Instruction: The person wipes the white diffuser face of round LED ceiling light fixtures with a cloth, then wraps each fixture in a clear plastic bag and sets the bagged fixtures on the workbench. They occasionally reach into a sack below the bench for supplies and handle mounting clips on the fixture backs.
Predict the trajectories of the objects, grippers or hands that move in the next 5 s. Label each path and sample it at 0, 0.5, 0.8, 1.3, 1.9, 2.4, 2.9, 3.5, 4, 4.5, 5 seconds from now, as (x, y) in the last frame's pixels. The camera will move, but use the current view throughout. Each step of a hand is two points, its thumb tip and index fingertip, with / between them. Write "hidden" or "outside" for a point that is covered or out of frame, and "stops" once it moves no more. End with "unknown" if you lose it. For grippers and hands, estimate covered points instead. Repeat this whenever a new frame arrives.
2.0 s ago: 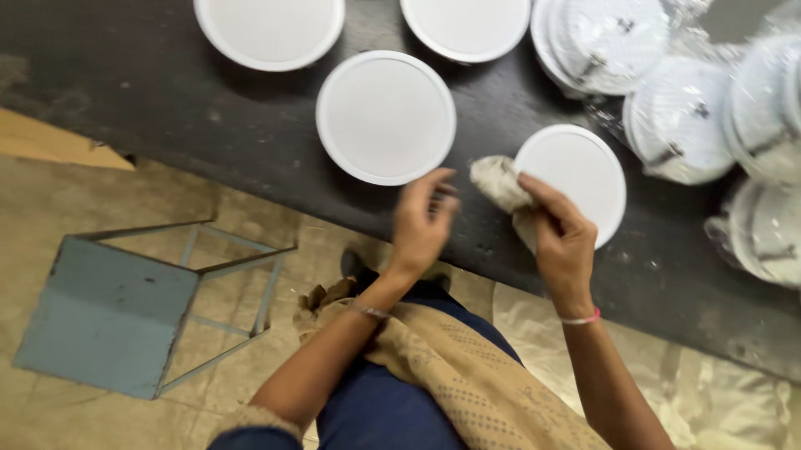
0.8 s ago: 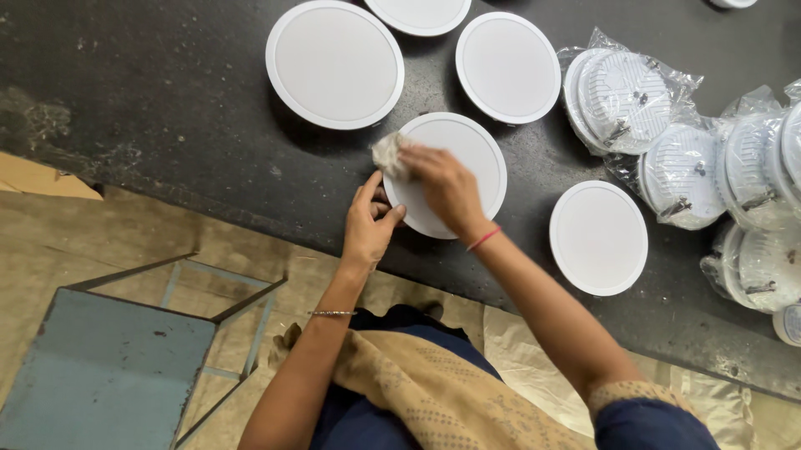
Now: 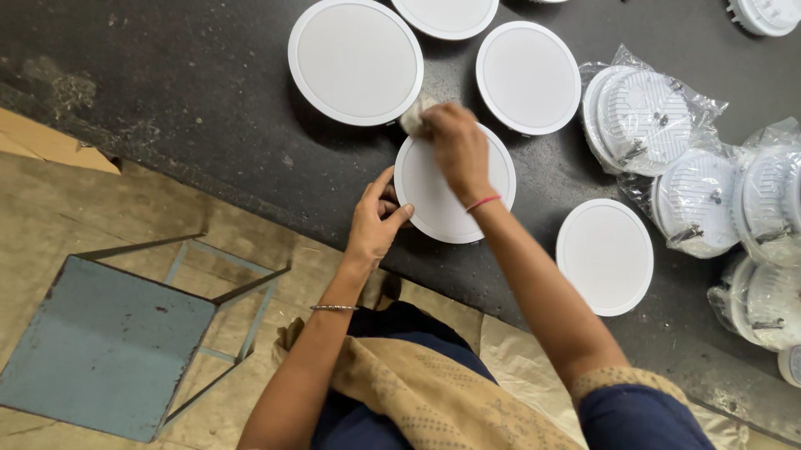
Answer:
crumpled off-white cloth: (417, 117) (441, 105) (446, 111) (433, 218) (398, 325) (477, 340) (489, 311) (362, 94) (311, 39) (321, 99) (366, 133)
round white LED fixture: (454, 181) (455, 181) (455, 180) (455, 177) (453, 181) (492, 215) (480, 203) (480, 195) stops
left hand: (413, 208)/(399, 169) (414, 206)/(400, 166) (414, 207)/(400, 168) (399, 192)/(393, 165) (395, 200)/(388, 166) (415, 246)/(401, 205) (410, 217)/(400, 181) (316, 86)/(303, 48) (306, 81)/(305, 62) (310, 92)/(312, 61) (311, 92)/(311, 61)
right hand: (432, 123)/(426, 114) (438, 122)/(444, 121) (442, 119)/(443, 116) (469, 231)/(451, 224) (451, 326)/(429, 312) (517, 349)/(503, 339) (529, 317)/(513, 307) (373, 125)/(361, 96) (344, 83)/(318, 56) (356, 126)/(324, 98) (397, 165)/(364, 138)

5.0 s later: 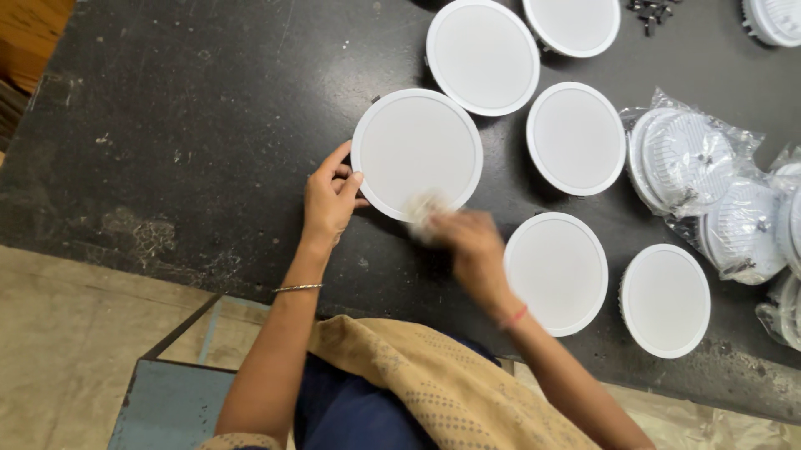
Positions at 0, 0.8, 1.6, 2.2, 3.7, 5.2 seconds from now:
crumpled off-white cloth: (427, 215) (467, 105) (491, 79) (568, 172) (516, 182) outside
round white LED fixture: (417, 155) (403, 235) stops
round white LED fixture: (483, 58) (482, 54) (481, 61) (429, 52) stops
left hand: (361, 174)/(356, 142) (441, 55)/(427, 19) (435, 75)/(435, 38) (457, 83)/(455, 48) (501, 125)/(507, 94) outside
right hand: (459, 241)/(428, 223) (491, 130)/(483, 104) (495, 112)/(484, 84) (585, 195)/(584, 171) (545, 191)/(526, 169) outside

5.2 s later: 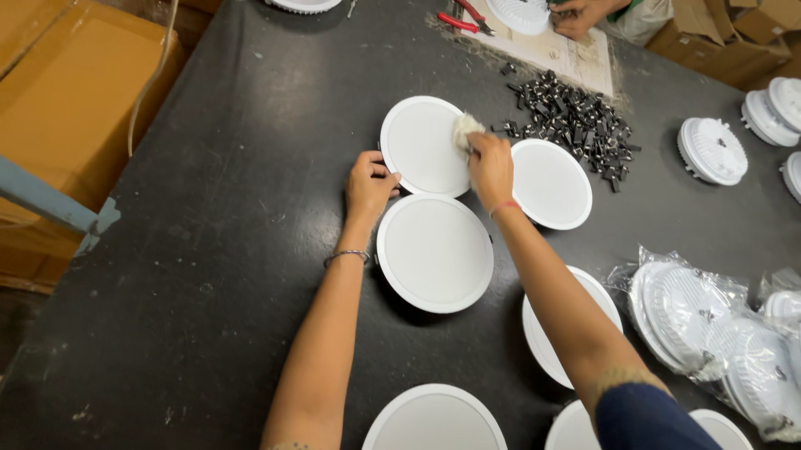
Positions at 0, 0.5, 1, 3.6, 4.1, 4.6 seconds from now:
crumpled off-white cloth: (467, 131) (405, 175) (526, 209) outside outside outside
left hand: (404, 168)/(388, 149) (396, 162)/(394, 141) (395, 158)/(369, 131) unknown
right hand: (475, 146)/(462, 131) (428, 189)/(407, 176) (552, 212)/(542, 198) outside outside outside

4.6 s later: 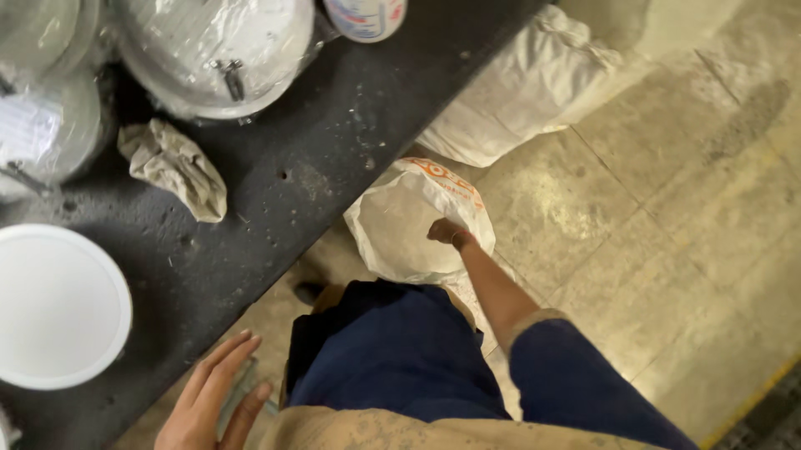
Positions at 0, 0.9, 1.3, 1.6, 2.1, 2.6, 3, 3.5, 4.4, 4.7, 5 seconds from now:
round white LED fixture: (44, 306) (44, 306) (44, 306) (44, 306) (44, 306) (44, 306) (65, 257) (264, 146) (277, 260) (250, 190) (232, 166)
clear plastic bag: hidden (487, 140) (335, 199) (196, 312) (99, 378) outside outside (114, 343) (127, 357) (41, 274) (29, 290)
white woven sack: (419, 222) (431, 193) stops
left hand: (268, 385)/(258, 337) (366, 308)/(322, 242) (285, 257)/(283, 247) (112, 372)/(122, 358) outside outside outside (189, 317)/(110, 275) (243, 296)/(198, 237) (199, 312)/(158, 283) (211, 299)/(196, 293)
right hand: (418, 234)/(421, 231) (539, 154)/(544, 140) (416, 111)/(408, 95) (221, 240)/(200, 219) (56, 325)/(76, 329) (42, 316)/(35, 293) (115, 297)/(60, 282) (271, 52)/(254, 64) (277, 186)/(270, 199) (297, 138)/(276, 142) (296, 125)/(275, 126)

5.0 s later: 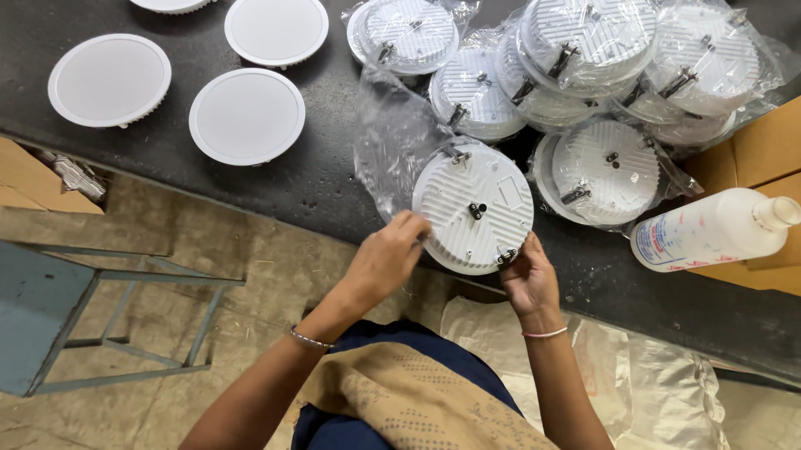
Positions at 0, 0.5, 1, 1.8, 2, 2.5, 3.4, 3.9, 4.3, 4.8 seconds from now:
round white LED fixture: (473, 207) (431, 233) (422, 231) (441, 205) (427, 196) (401, 171) (399, 186) (393, 198) (392, 187) (388, 179)
clear plastic bag: (398, 144) (345, 187) (395, 169) (430, 157) (428, 206) (410, 190) (400, 171) (405, 181) (397, 174) (390, 169)
left hand: (419, 242)/(424, 232) (459, 202)/(442, 171) (498, 215)/(490, 219) (392, 232)/(397, 246) (396, 294)/(392, 290) (400, 216)/(418, 192) (401, 140)/(399, 129) (446, 179)/(421, 134) (410, 156)/(407, 130) (385, 159)/(403, 150)
right hand: (530, 237)/(518, 223) (491, 234)/(476, 227) (483, 244)/(473, 243) (485, 241)/(478, 228) (469, 237)/(466, 225) (456, 218)/(450, 206) (420, 176)/(417, 164) (427, 158)/(418, 157) (422, 154)/(411, 158) (414, 153)/(406, 153)

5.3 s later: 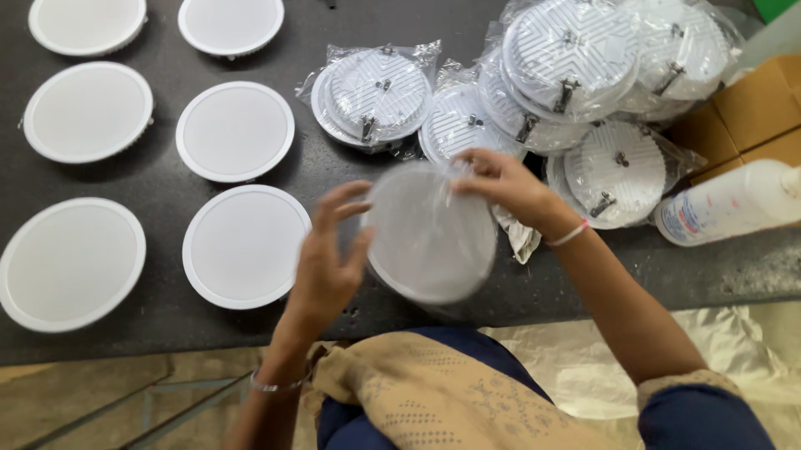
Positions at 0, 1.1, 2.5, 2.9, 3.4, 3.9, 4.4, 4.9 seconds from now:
round white LED fixture: (431, 233) (420, 98) stops
clear plastic bag: (433, 225) (421, 102) stops
clear plastic bag: hidden hidden hidden hidden (770, 352) (599, 289) (439, 242) (411, 244)
white woven sack: (563, 369) (563, 369) (523, 395) (539, 346) stops
left hand: (370, 235)/(363, 192) (511, 356)/(520, 338) (535, 384)/(560, 361) (576, 364)/(602, 332) (672, 314)/(658, 300) (503, 261)/(495, 259) (372, 239)/(362, 236) (472, 278)/(451, 234)
right hand: (456, 189)/(451, 170) (688, 343)/(685, 342) (572, 392)/(568, 403) (631, 385)/(632, 384) outside (686, 353)/(698, 258) (502, 287)/(486, 254) (389, 259)/(377, 241)

